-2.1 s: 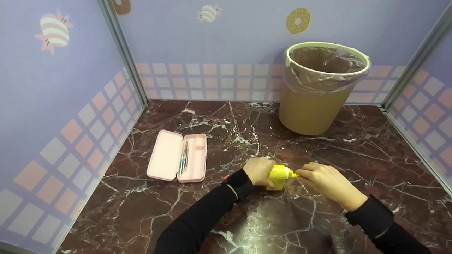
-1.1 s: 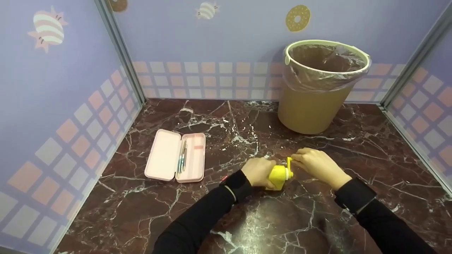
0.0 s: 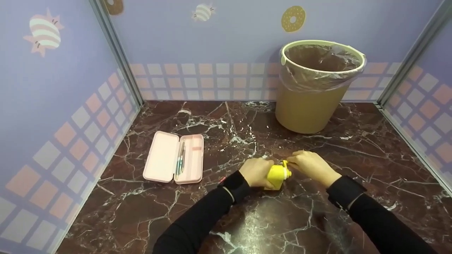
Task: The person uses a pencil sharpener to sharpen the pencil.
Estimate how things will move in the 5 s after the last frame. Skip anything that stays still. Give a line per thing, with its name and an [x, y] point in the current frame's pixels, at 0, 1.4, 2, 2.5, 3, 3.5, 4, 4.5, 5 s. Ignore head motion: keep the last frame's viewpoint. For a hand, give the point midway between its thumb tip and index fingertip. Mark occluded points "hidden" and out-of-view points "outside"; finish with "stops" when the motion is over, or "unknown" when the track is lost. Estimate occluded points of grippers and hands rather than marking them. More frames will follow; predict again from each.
right hand: [286, 163] [285, 185] [288, 189] [292, 183] [292, 174] [293, 168] [288, 160] stops

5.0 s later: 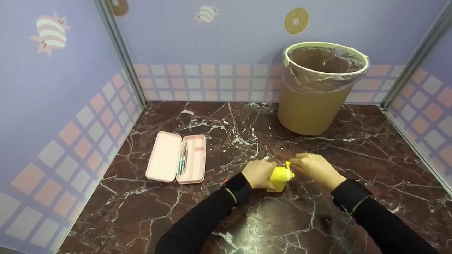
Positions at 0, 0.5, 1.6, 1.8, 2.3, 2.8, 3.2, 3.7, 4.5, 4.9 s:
right hand: [288, 163] [291, 166] [287, 187] [289, 190] [291, 192] [296, 184] [297, 172] [293, 163] [290, 165] [288, 167]

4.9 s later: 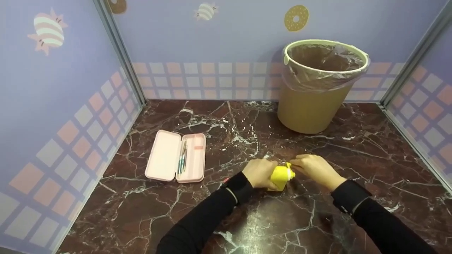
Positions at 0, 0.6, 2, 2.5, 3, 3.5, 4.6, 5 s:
right hand: [288, 165] [289, 180] [299, 177] [298, 165] [295, 161] [291, 167] [290, 186] [293, 191]

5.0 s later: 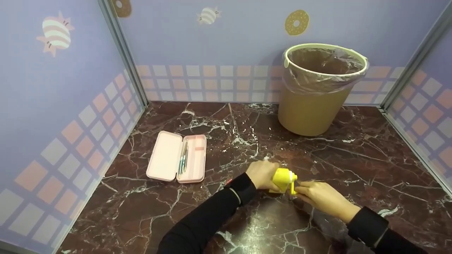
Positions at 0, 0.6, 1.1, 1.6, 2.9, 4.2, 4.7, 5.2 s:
right hand: [293, 192] [298, 184] [297, 165] [292, 165] [295, 193] [292, 163] [291, 172] [293, 191]

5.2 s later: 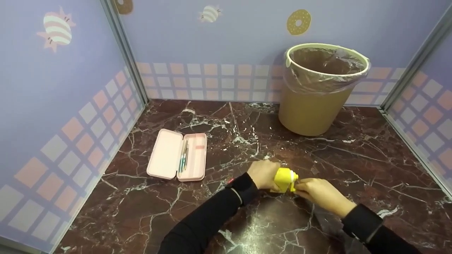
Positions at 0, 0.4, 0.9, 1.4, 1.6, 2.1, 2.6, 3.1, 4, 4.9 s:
right hand: [293, 190] [297, 191] [297, 164] [292, 167] [292, 172] [292, 191] [298, 192] [297, 166] [294, 183] [290, 174]

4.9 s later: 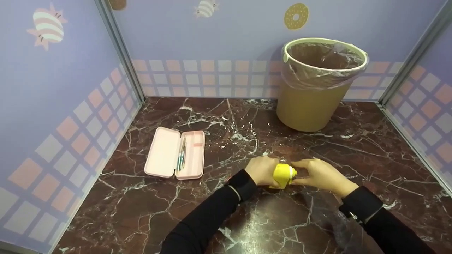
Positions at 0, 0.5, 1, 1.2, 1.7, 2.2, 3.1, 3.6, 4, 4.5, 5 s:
dark pencil: hidden hidden hidden [255, 171] [257, 170] [257, 170] [252, 170] [250, 170] [237, 168] [242, 167] [257, 156]
left hand: [274, 174] [274, 175] [272, 165] [262, 168] [256, 168] [255, 168] [249, 168] [249, 168] [231, 166] [235, 167] [250, 159]
right hand: [288, 171] [280, 170] stops

